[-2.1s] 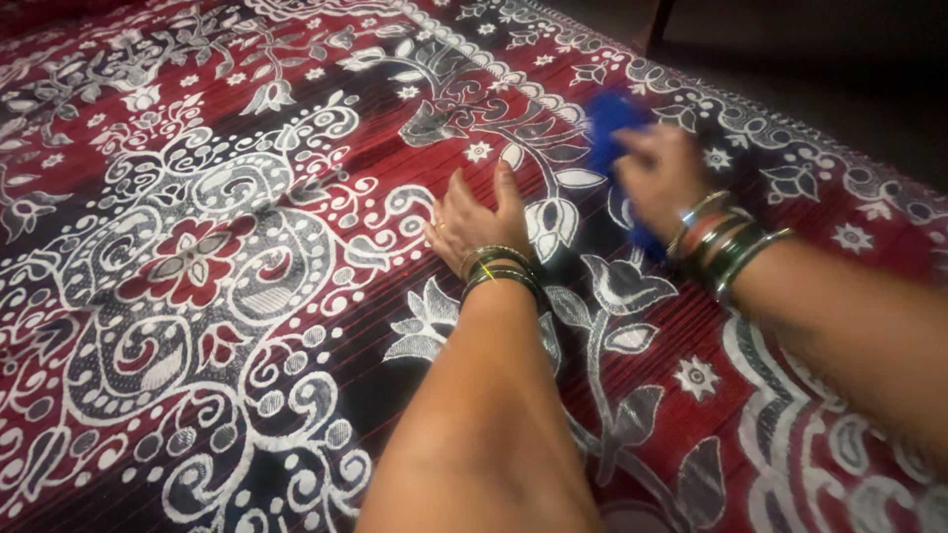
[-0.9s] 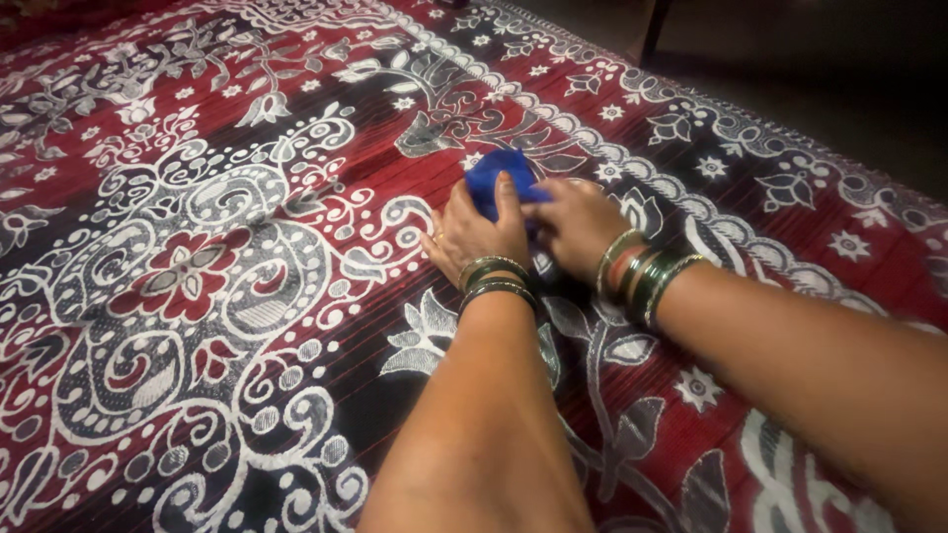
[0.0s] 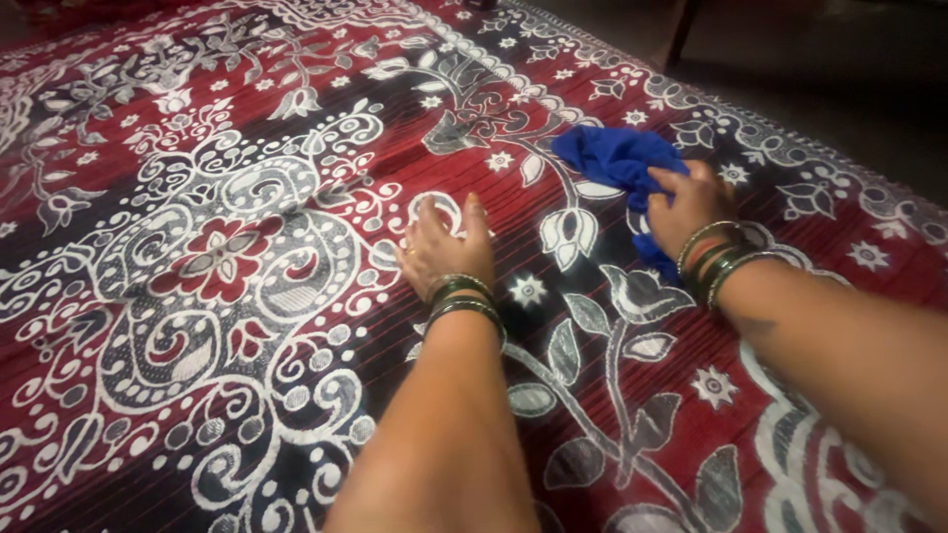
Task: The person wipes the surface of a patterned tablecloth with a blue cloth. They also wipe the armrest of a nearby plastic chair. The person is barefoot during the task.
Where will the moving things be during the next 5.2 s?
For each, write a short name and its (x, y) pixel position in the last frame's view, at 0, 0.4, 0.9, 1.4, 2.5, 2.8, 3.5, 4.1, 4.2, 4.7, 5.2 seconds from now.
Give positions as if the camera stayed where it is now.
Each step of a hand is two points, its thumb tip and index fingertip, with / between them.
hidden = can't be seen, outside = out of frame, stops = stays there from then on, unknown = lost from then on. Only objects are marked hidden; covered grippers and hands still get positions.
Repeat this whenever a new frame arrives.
blue cloth: (622, 158) (461, 207) (620, 150) (459, 197) (500, 199) (583, 173) (452, 249) (426, 238) (397, 250) (530, 180) (393, 237)
left hand: (471, 195)/(422, 198) (473, 192)/(426, 195) (471, 192)/(427, 203) (476, 193)/(428, 199) (486, 194)/(434, 199) (480, 189)/(437, 195) (405, 238)/(362, 233) stops
right hand: (655, 192)/(652, 170) (508, 238)/(493, 214) (658, 179)/(652, 162) (509, 229)/(492, 207) (542, 231)/(526, 208) (621, 205)/(619, 182) (499, 274)/(477, 249) (467, 273)/(447, 247) (444, 307)/(427, 281) (579, 202)/(570, 183) (453, 281)/(423, 257)

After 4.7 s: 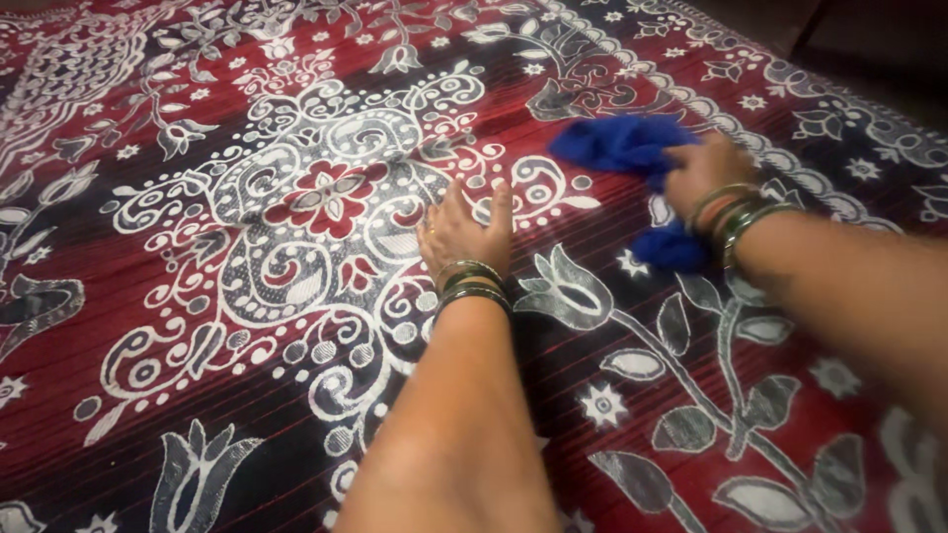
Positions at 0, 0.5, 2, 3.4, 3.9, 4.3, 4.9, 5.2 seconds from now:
blue cloth: (625, 147) (492, 188) (662, 124) (569, 172) (669, 141) (631, 140) (732, 137) (704, 126)
left hand: (506, 187)/(449, 181) (507, 190)/(455, 183) (514, 189)/(455, 187) (534, 189)/(480, 173) (611, 178)/(552, 165) stops
right hand: (676, 173)/(667, 154) (545, 238)/(519, 210) (704, 153)/(695, 135) (589, 230)/(575, 198) (716, 186)/(701, 157) (660, 183)/(643, 155) (765, 174)/(759, 148) (714, 166)/(712, 134)

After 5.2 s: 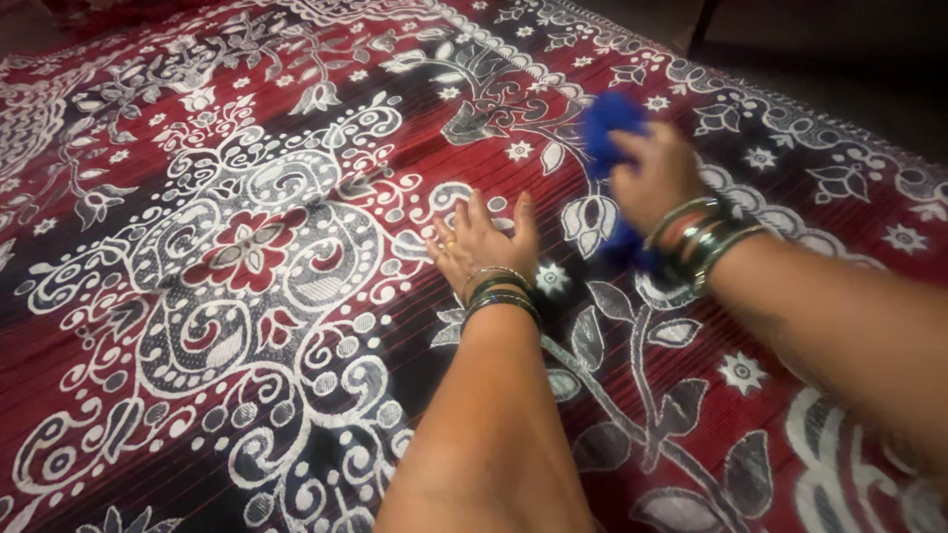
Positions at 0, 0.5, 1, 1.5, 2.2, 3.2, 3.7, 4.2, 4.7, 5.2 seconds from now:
blue cloth: (612, 136) (597, 158) (556, 158) (517, 180) (556, 151) (466, 74) outside outside (354, 82) outside
left hand: (525, 195)/(468, 191) (525, 195)/(468, 189) (528, 191)/(474, 188) (527, 190)/(478, 186) (508, 156)/(453, 155) outside/(266, 38) unknown
right hand: (626, 175)/(621, 143) (642, 191)/(624, 166) (592, 198)/(574, 171) (555, 234)/(539, 208) (588, 194)/(573, 158) (533, 198)/(500, 90) (439, 10)/outside (326, 86)/outside (421, 122)/(393, 49) outside

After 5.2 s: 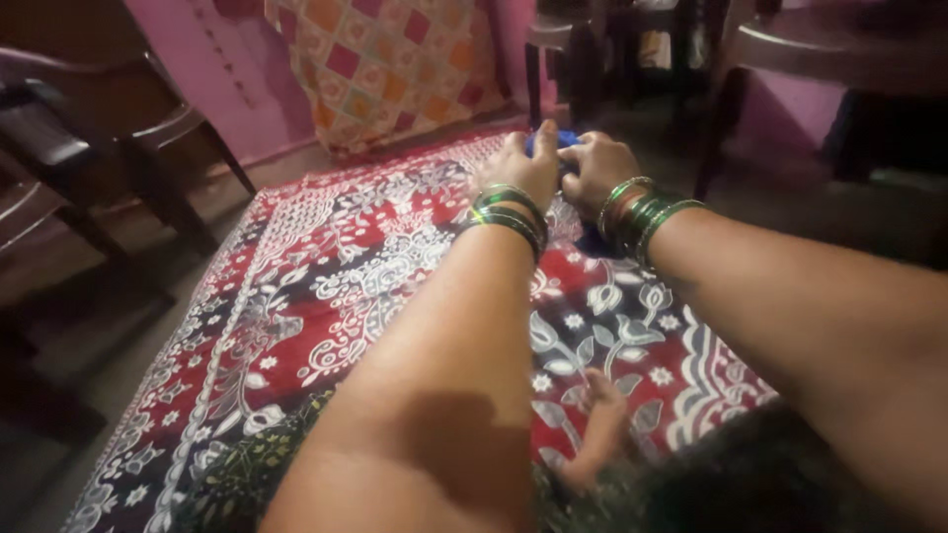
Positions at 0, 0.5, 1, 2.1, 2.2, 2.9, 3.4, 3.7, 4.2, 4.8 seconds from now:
blue cloth: (561, 142) (596, 141) (632, 139) (590, 228) (596, 231) (665, 258) (652, 253) (644, 249) (721, 239) (674, 241)
left hand: (550, 120)/(521, 140) (625, 80)/(590, 102) (613, 88)/(582, 103) (555, 187)/(542, 201) (565, 196)/(549, 209) (644, 247)/(624, 240) (653, 257)/(628, 244) stops
right hand: (562, 174)/(554, 155) (600, 165)/(610, 154) (630, 172)/(624, 164) (603, 239)/(598, 225) (612, 244)/(607, 231) (667, 278)/(667, 260) (660, 283)/(655, 271) (652, 270)/(652, 259) (723, 255)/(732, 245) (694, 261)/(692, 248)

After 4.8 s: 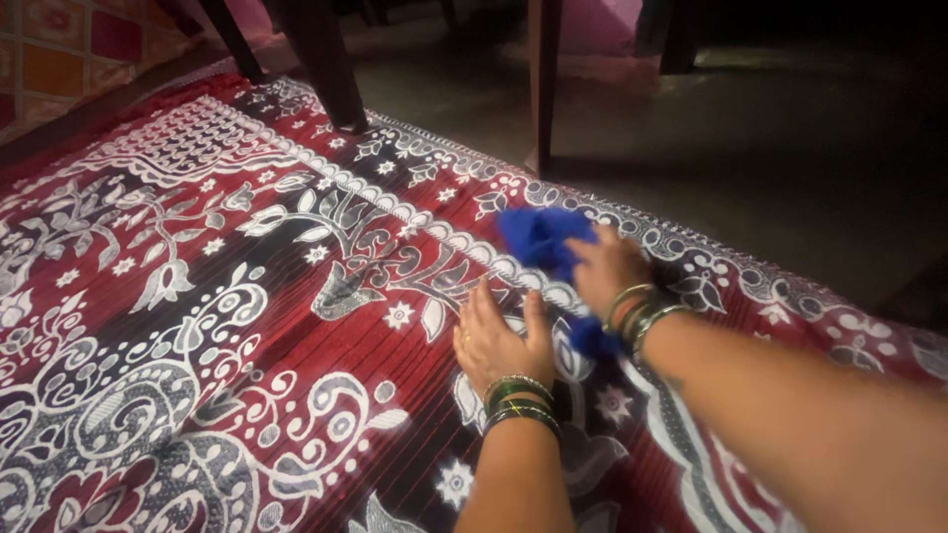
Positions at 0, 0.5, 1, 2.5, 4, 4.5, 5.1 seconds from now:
blue cloth: (545, 240) (573, 219) (658, 206) (537, 222) (618, 182) (708, 171) (652, 188)
left hand: (532, 292)/(476, 279) (537, 291)/(478, 280) (544, 298)/(486, 286) (544, 255)/(490, 250) (593, 263)/(543, 244) (592, 262)/(543, 243) (586, 259)/(538, 236)
right hand: (584, 266)/(572, 244) (598, 255)/(586, 231) (682, 235)/(680, 216) (570, 267)/(553, 244) (636, 208)/(632, 189) (692, 198)/(698, 182) (670, 221)/(672, 204)

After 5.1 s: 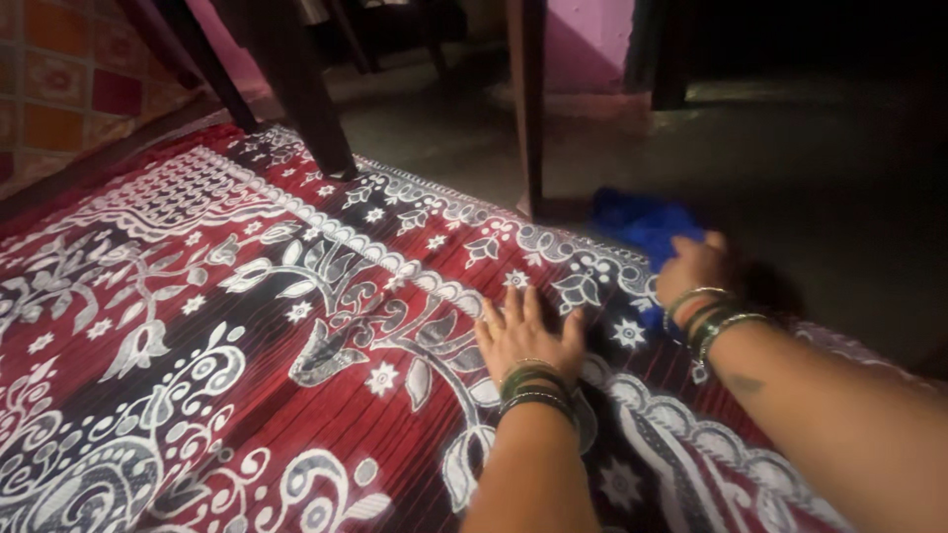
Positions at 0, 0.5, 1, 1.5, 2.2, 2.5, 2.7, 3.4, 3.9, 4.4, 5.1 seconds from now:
blue cloth: (646, 224) (529, 262) (567, 246) (572, 247) (484, 301) (578, 251) (516, 265) (567, 251) (556, 258) (584, 191) outside
left hand: (575, 310)/(523, 283) (545, 296)/(505, 279) (538, 295)/(494, 283) (454, 310)/(413, 311) (449, 307)/(415, 308) (453, 307)/(417, 309) (454, 308)/(417, 309) (448, 303)/(408, 304) (441, 265)/(416, 282) (488, 139)/(443, 146) outside
right hand: (667, 259)/(668, 240) (571, 305)/(554, 285) (592, 287)/(589, 264) (597, 283)/(595, 262) (527, 324)/(509, 303) (601, 278)/(600, 259) (543, 305)/(529, 280) (594, 294)/(588, 272) (584, 291)/(581, 272) (600, 221)/(594, 197) outside

